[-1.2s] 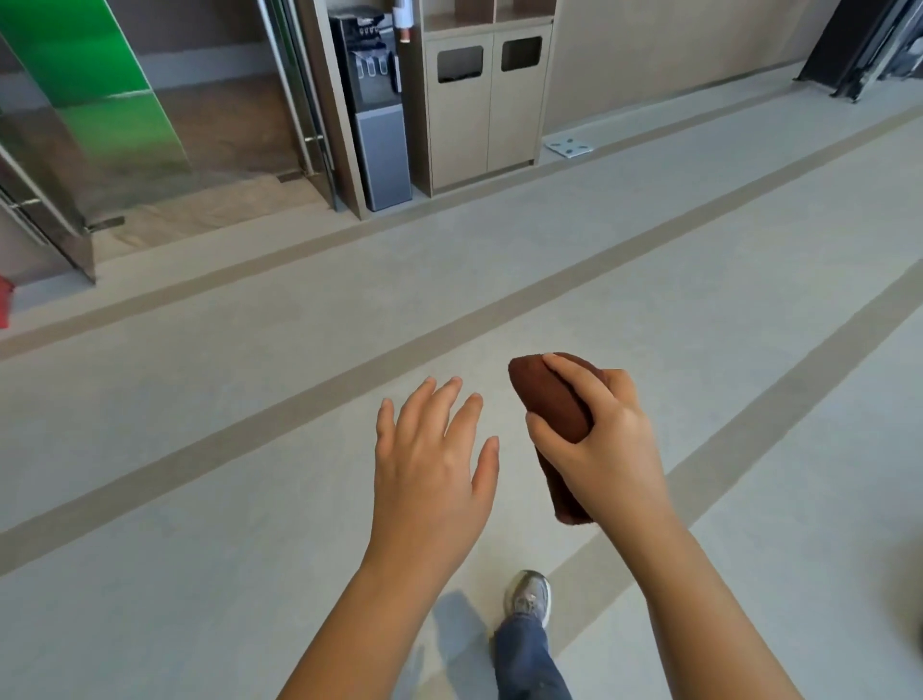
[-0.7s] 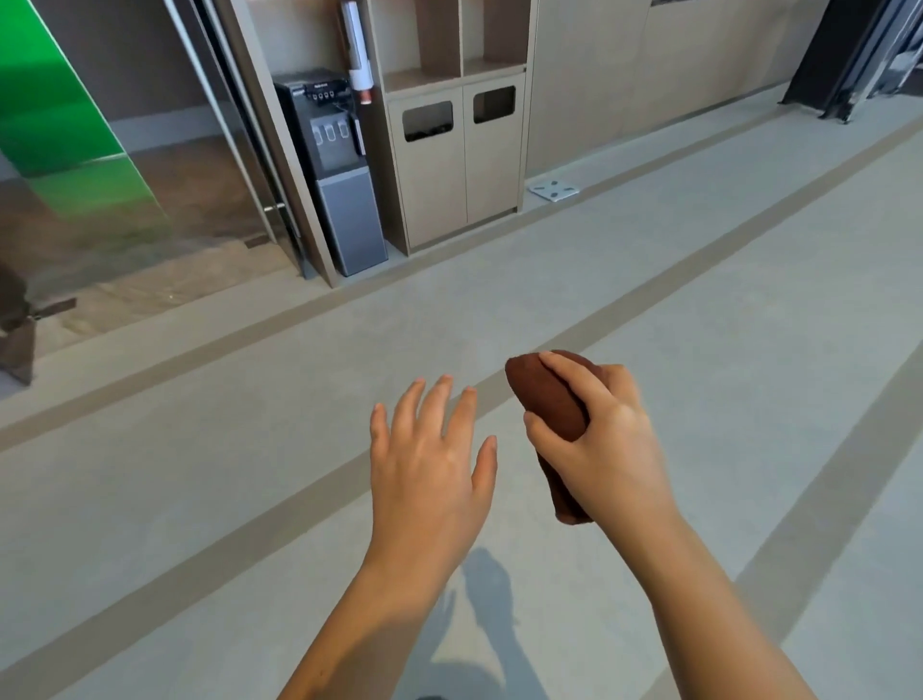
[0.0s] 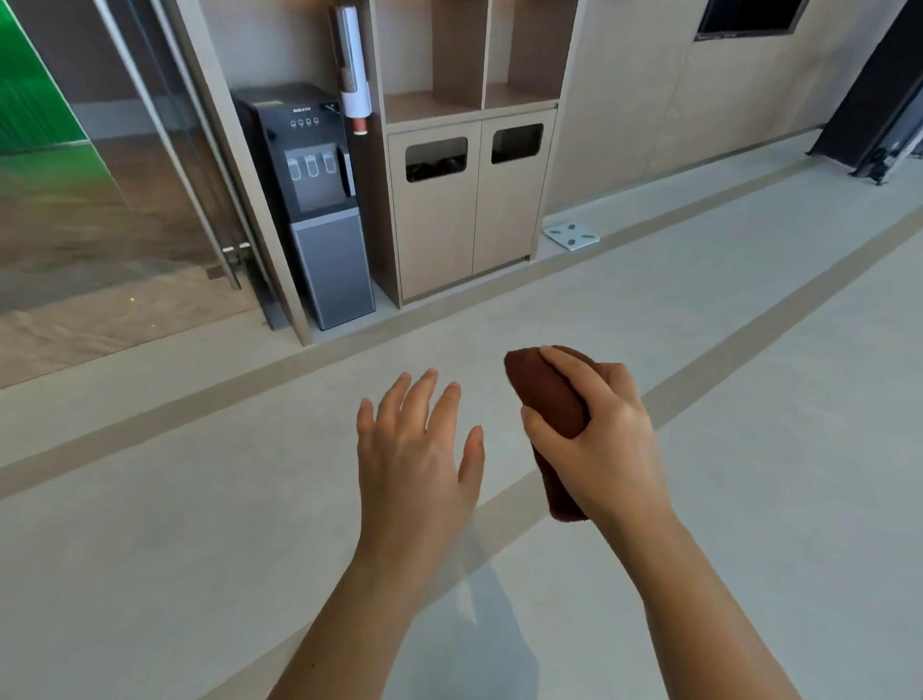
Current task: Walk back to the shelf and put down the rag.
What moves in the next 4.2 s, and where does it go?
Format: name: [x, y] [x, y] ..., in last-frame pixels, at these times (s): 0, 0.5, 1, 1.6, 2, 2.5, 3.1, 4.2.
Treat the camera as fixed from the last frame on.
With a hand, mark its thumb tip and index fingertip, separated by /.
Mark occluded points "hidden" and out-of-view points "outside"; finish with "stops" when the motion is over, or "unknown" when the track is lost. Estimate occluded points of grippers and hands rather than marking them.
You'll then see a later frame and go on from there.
brown rag: [552, 413] [502, 180] [414, 106] [348, 46] [344, 2] outside outside outside
left hand: [471, 425]/[446, 393] [468, 206]/[452, 195] [389, 132]/[377, 126] [334, 62]/[327, 56] [331, 10]/[324, 2] outside outside outside
right hand: [527, 405]/[541, 341] [488, 187]/[492, 152] [406, 115]/[405, 87] [343, 55]/[342, 31] [338, 7]/outside outside outside outside

